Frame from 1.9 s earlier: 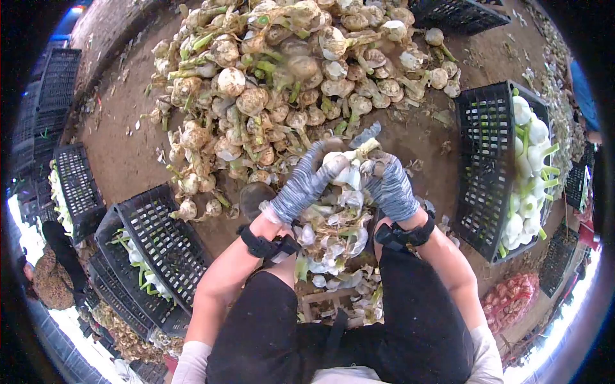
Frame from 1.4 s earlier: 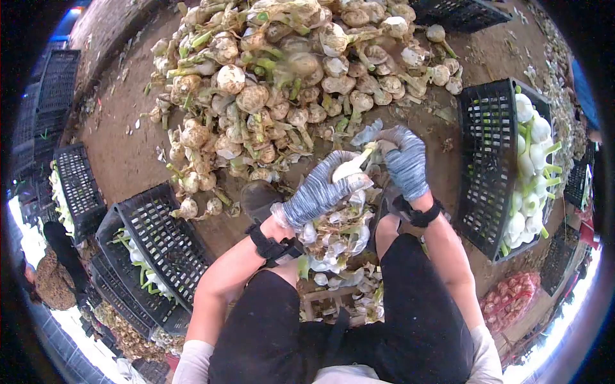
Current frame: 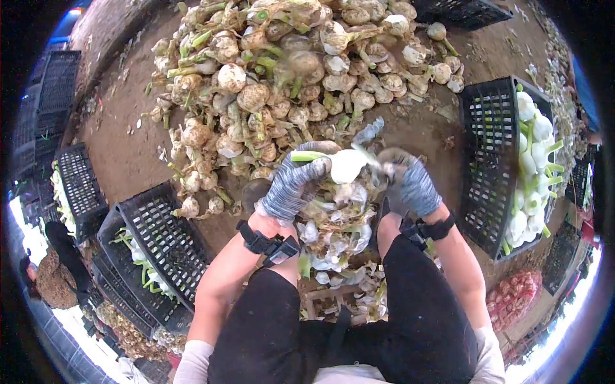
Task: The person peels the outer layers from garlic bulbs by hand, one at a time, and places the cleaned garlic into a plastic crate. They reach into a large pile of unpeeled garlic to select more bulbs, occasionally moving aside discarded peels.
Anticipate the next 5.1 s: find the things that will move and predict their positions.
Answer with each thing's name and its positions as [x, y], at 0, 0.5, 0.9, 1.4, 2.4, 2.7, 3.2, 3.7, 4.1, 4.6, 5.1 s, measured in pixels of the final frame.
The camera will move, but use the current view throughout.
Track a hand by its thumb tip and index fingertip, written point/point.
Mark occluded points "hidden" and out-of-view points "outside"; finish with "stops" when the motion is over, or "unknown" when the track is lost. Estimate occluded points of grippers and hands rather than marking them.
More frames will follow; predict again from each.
garlic bulb with stalk: [345, 165] [330, 145] [341, 152] [378, 163] hidden hidden hidden hidden hidden hidden hidden
garlic bulb with stalk: [333, 105] [333, 105] [333, 105] [333, 105] [333, 105] [374, 82] [348, 141] [349, 146] [334, 160] [342, 148] [341, 160]
left hand: [327, 165]/[332, 146] [317, 146]/[320, 135] [327, 149]/[324, 141] [360, 166]/[353, 144] [346, 166]/[348, 162] [342, 165]/[345, 161] [363, 168]/[342, 124] [364, 171]/[342, 135] [328, 131]/[343, 153] [356, 161]/[333, 140] [331, 136]/[335, 143]
right hand: [384, 169]/[378, 165] [380, 165]/[385, 142] [381, 147]/[382, 133] [383, 165]/[372, 156] [381, 108]/[385, 93] [371, 117]/[367, 100] [363, 145]/[360, 136] [368, 148]/[364, 139] [364, 175]/[357, 158] [362, 162]/[359, 150] [374, 169]/[365, 161]

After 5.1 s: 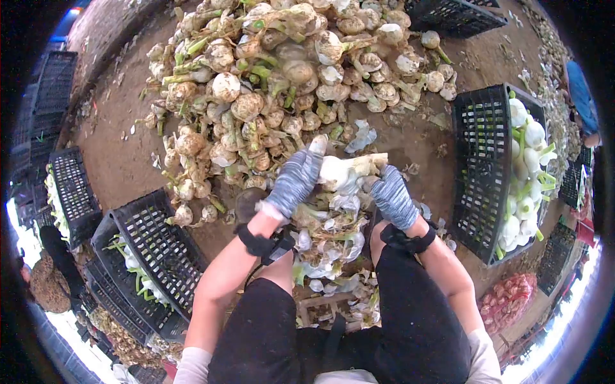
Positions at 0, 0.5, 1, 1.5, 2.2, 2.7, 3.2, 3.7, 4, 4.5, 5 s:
garlic bulb with stalk: [335, 172] [344, 174] [352, 173] [340, 165] [331, 154] [333, 153] [335, 156] [313, 179] [299, 156] [300, 189] [326, 195]
garlic bulb with stalk: hidden hidden hidden hidden hidden hidden hidden [352, 51] [318, 115] [322, 153] [336, 156]
left hand: [325, 146]/[328, 153] [332, 169]/[351, 168] [343, 178]/[352, 152] [332, 166]/[332, 149] [306, 154]/[327, 147] [315, 150]/[323, 149] [319, 152]/[324, 151] [318, 150]/[319, 154] [331, 148]/[298, 100] [306, 129]/[343, 148] [342, 168]/[335, 144]
right hand: [367, 179]/[358, 170] [369, 173]/[356, 159] [375, 166]/[364, 158] [382, 163]/[375, 152] [359, 164]/[357, 142] [365, 165]/[372, 136] [357, 156]/[359, 143] [353, 72]/[344, 43] [336, 98]/[332, 105] [357, 162]/[349, 148] [356, 172]/[357, 162]

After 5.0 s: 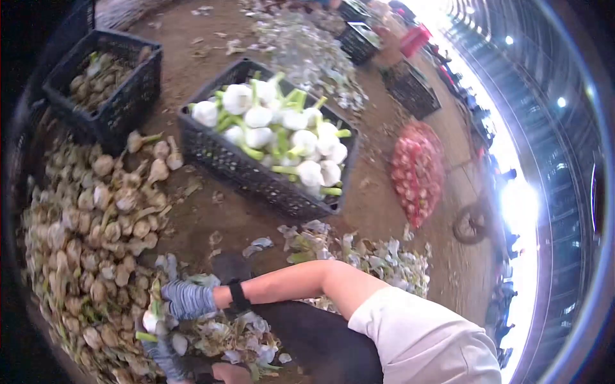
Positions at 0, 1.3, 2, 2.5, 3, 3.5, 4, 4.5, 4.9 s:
garlic bulb with stalk: [177, 343] [177, 345] [176, 338] [175, 334] [173, 333] [178, 326] [204, 287] hidden hidden
garlic bulb with stalk: [154, 320] [155, 320] [153, 314] [167, 307] [159, 306] [168, 301] [178, 268] hidden hidden
left hand: [159, 325]/[148, 313] [163, 301]/[159, 294] [165, 314]/[153, 317] [153, 321]/[155, 308] [150, 320]/[156, 308] [162, 315]/[161, 313] [142, 331]/[142, 321] [204, 343]/[192, 336] [189, 326]/[175, 316]
right hand: [173, 310]/[168, 303] [174, 307]/[166, 305] [174, 294]/[171, 285] [194, 320]/[186, 311] [185, 310]/[163, 284] [166, 294]/[156, 286] [180, 264]/[175, 278] [317, 99]/[324, 95] [154, 182]/[150, 164]

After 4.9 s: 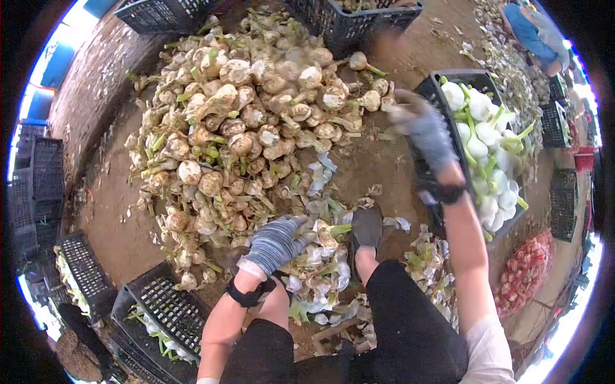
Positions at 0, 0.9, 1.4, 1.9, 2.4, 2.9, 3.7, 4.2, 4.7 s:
garlic bulb with stalk: hidden [296, 199] [285, 210] [297, 205] [299, 224] [283, 194] [296, 203] [316, 210] [497, 163]
left hand: [310, 237]/[302, 219] [313, 219]/[280, 183] [267, 198]/[285, 196] [297, 215]/[289, 198] [278, 233]/[286, 222] [259, 200]/[263, 196] [278, 204]/[279, 197] [294, 209]/[303, 204] [307, 219]/[311, 211]
right hand: [399, 111]/[399, 94] [303, 192]/[303, 179] [314, 214]/[308, 205] [324, 215]/[314, 197] [324, 213]/[314, 206] [335, 215]/[340, 190] [327, 201]/[325, 191] [320, 206]/[309, 192] [498, 160]/[504, 148]

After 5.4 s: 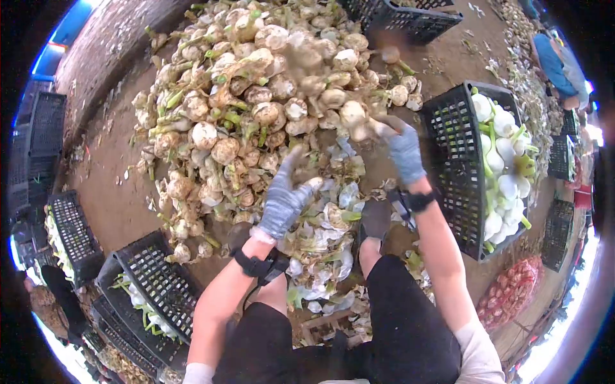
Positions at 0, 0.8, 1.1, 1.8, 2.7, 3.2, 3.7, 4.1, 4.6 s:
garlic bulb with stalk: [354, 116] [332, 177] [318, 190] [329, 210] [302, 203] [319, 199] [308, 194] [304, 224] [305, 194]
garlic bulb with stalk: hidden [345, 150] [345, 150] [345, 150] [348, 149] [335, 183] [329, 189] [328, 200] [334, 195]
left hand: [320, 182]/[301, 148] [333, 194]/[323, 164] [307, 171]/[319, 201] [317, 200]/[323, 194] [308, 179]/[308, 179] [347, 206]/[327, 161] [338, 211]/[327, 184] [308, 177]/[330, 196] [338, 210]/[332, 178]
right hand: [379, 125]/[372, 120] [350, 178]/[346, 171] [347, 201]/[339, 187] [351, 182]/[345, 186] [360, 161]/[364, 148] [349, 174]/[340, 163] [349, 190]/[339, 184] [354, 206]/[345, 193] [359, 193]/[352, 182]

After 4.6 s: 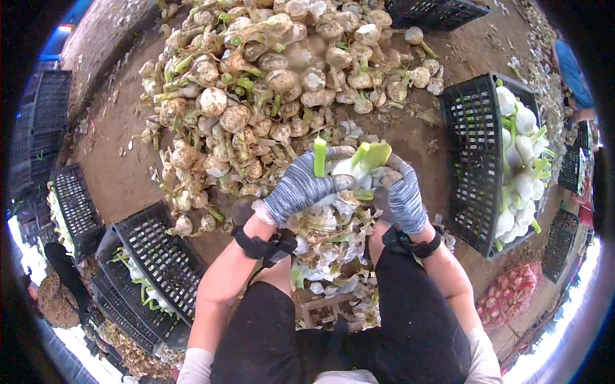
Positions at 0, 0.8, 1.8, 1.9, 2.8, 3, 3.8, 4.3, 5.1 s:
garlic bulb with stalk: [320, 168] [307, 179] [321, 185] [324, 188] [542, 156] [559, 127] hidden hidden hidden
garlic bulb with stalk: [350, 172] [326, 151] [342, 158] [346, 163] [555, 136] [568, 115] [526, 95] stops
garlic bulb with stalk: [397, 91] [397, 91] [397, 91] [397, 91] [397, 91] [397, 91] [396, 93] [353, 150] [338, 173]
bunch of garlic peels: hidden [332, 218] [332, 218] [332, 218] [350, 198] [353, 223] [335, 249] stops
left hand: [355, 188]/[350, 153] [304, 153]/[319, 145] [321, 158]/[332, 155] [325, 160]/[333, 157] [348, 190]/[350, 154] [348, 228]/[352, 196] [350, 186]/[350, 175] [367, 176]/[349, 128] [329, 141]/[354, 164]
right hand: [377, 172]/[369, 160] [357, 170]/[350, 167] [372, 158]/[372, 146] [362, 167]/[361, 156] [561, 149]/[559, 133] [565, 117]/[569, 113] [396, 95]/[409, 91] [381, 142]/[370, 142] [370, 178]/[361, 166]

